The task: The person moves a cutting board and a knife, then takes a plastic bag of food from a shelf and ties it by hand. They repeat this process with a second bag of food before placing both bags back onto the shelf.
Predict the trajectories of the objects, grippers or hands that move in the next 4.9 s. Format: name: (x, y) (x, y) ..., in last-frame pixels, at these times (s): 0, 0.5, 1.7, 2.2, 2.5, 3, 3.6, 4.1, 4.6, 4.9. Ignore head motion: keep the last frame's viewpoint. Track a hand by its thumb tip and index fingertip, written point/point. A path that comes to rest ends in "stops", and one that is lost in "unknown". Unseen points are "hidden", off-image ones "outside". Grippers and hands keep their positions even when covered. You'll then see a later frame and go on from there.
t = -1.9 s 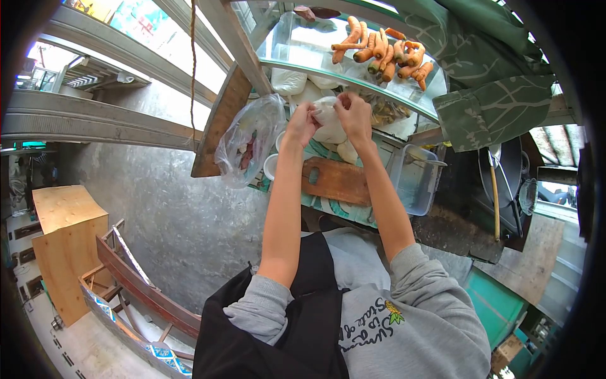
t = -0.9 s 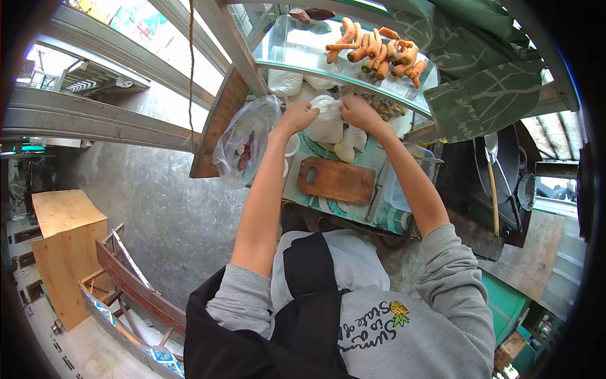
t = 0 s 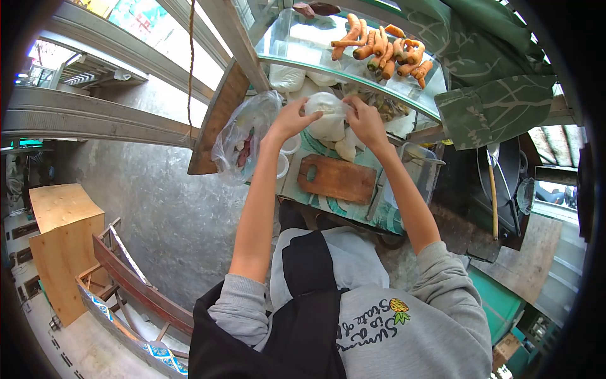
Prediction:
large clear plastic bag of white food: (326, 117) (324, 114) (316, 108) (322, 113) stops
small plastic bag of cream-colored food: (345, 150) (345, 150) (345, 150) (347, 150) (362, 162) (375, 177) (374, 190) (380, 197) (389, 202) (392, 208)
left hand: (318, 112)/(311, 104) (309, 93)/(307, 102) (307, 105)/(299, 94) (326, 125)/(324, 117) (348, 167)/(348, 158) (364, 168)/(361, 158) (371, 184)/(367, 175) (374, 188)/(372, 177) (373, 178)/(380, 176) (379, 180)/(378, 173)
right hand: (350, 112)/(345, 104) (339, 120)/(341, 100) (327, 109)/(328, 91) (350, 147)/(356, 142) (365, 146)/(367, 148) (380, 161)/(376, 157) (374, 181)/(376, 171) (383, 185)/(383, 176) (390, 195)/(396, 182) (387, 195)/(393, 182)

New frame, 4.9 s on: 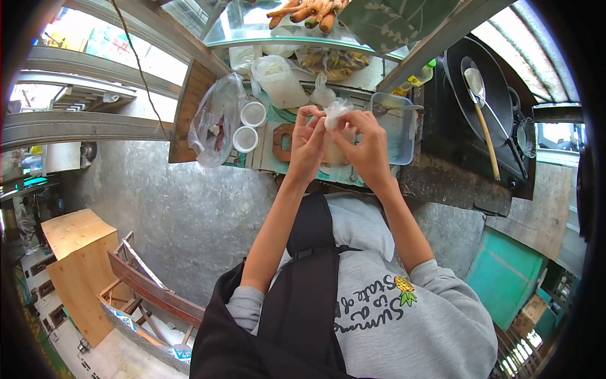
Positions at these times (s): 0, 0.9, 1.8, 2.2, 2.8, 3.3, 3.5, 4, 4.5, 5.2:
small plastic bag of cream-colored food: (336, 140) (337, 153) (337, 185) (338, 190) (328, 194) (325, 186) (323, 182) (320, 194) (321, 198) (305, 180)
left hand: (324, 119)/(323, 114) (330, 122)/(329, 113) (334, 160)/(337, 150) (337, 163)/(342, 158) (339, 172)/(330, 165) (338, 161)/(334, 158) (329, 159)/(331, 159) (324, 167)/(337, 160) (326, 173)/(326, 162) (321, 152)/(325, 150)
right hand: (334, 132)/(339, 118) (346, 137)/(344, 119) (351, 165)/(348, 149) (345, 176)/(347, 164) (337, 175)/(343, 165) (335, 163)/(343, 160) (336, 162)/(340, 158) (343, 169)/(331, 161) (335, 177)/(337, 167) (331, 159)/(332, 147)

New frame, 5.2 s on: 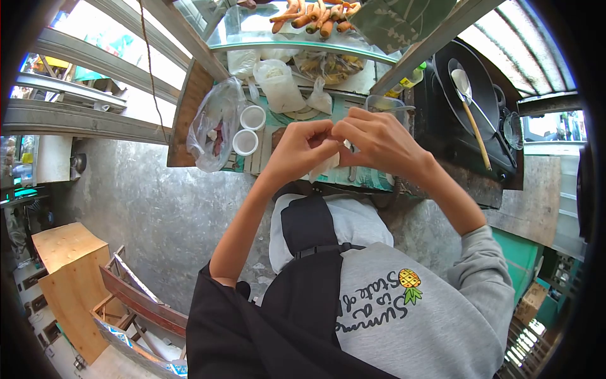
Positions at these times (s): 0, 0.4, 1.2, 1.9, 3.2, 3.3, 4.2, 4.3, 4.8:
small plastic bag of cream-colored food: (325, 166) (323, 158) (340, 150) (330, 141) (332, 134) (333, 133) (319, 131) (318, 130) (311, 122)
left hand: (333, 143)/(336, 142) (324, 135)/(329, 130) (330, 130)/(332, 126) (338, 114)/(341, 118) outside (183, 360)/(183, 358) (315, 113)/(314, 102) (320, 114)/(322, 103) (323, 107)/(324, 105)
right hand: (343, 149)/(346, 137) (331, 142)/(335, 131) (343, 131)/(346, 117) (343, 130)/(344, 112) (356, 127)/(369, 119) (356, 126)/(369, 117) (330, 121)/(336, 107) (327, 122)/(332, 107) (326, 116)/(334, 102)

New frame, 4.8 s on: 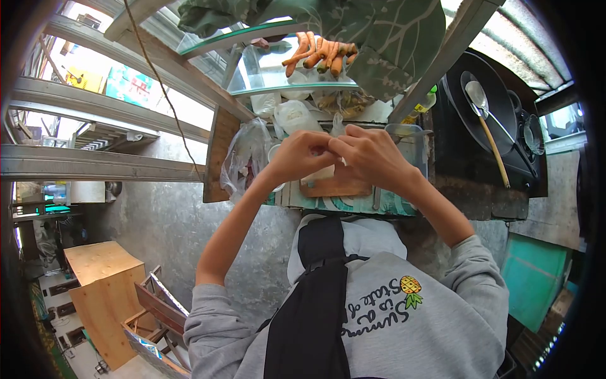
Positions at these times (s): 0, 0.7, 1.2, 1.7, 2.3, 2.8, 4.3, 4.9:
small plastic bag of cream-colored food: (324, 171) (346, 169) (349, 170) (345, 140) (347, 142) (338, 144) (337, 151) (345, 153)
left hand: (333, 157)/(335, 153) (335, 153)/(333, 153) (338, 154)/(337, 158) (332, 133)/(336, 125) (353, 140)/(347, 134) (333, 130)/(334, 138) (328, 148)/(334, 149) (348, 144)/(350, 150)
right hand: (337, 165)/(342, 152) (347, 152)/(350, 150) (346, 166)/(356, 155) (358, 127)/(359, 123) (355, 127)/(347, 113) (354, 126)/(352, 124) (348, 163)/(349, 160) (355, 144)/(349, 146)

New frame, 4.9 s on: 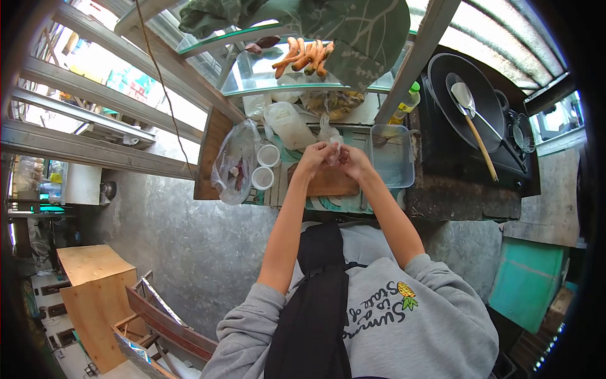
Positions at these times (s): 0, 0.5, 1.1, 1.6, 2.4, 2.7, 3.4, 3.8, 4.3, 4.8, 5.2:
left hand: (334, 142)/(335, 148) (319, 133)/(325, 137) (322, 146)/(317, 146) (318, 146)/(321, 141) (322, 148)/(321, 143) (324, 150)/(317, 143) (317, 170)/(313, 162) (308, 183)/(304, 181) (319, 150)/(317, 148) (327, 107)/(329, 99) (331, 96)/(331, 96)
right hand: (341, 144)/(335, 145) (330, 142)/(328, 146) (330, 143)/(326, 144) (328, 147)/(324, 140) (343, 145)/(346, 148) (366, 146)/(372, 147) (351, 156)/(350, 153) (346, 158)/(345, 155) (323, 91)/(335, 91) (336, 101)/(339, 105) (340, 104)/(342, 107)

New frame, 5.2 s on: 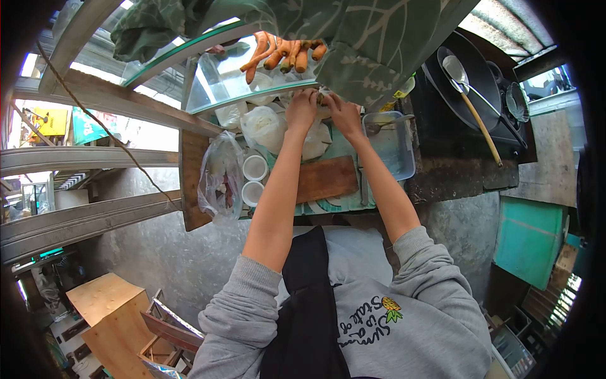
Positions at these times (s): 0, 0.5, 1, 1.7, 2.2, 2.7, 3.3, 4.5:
clear plastic bag of yellow-brown roots: (322, 101) (319, 100) (318, 100) (313, 102) (312, 103) (314, 102) (307, 102) (316, 107)
left hand: (315, 93)/(314, 91) (315, 95)/(308, 89) (311, 96)/(306, 89) (313, 110)/(307, 93) (309, 112)/(306, 92) (306, 114)/(308, 95) (306, 112)/(282, 102) (319, 138)/(312, 128)
right hand: (326, 99)/(328, 101) (331, 88)/(331, 88) (323, 95)/(319, 88) (322, 97)/(312, 89) (322, 96)/(309, 88) (325, 97)/(312, 87) (311, 110)/(310, 102) (360, 193)/(364, 186)

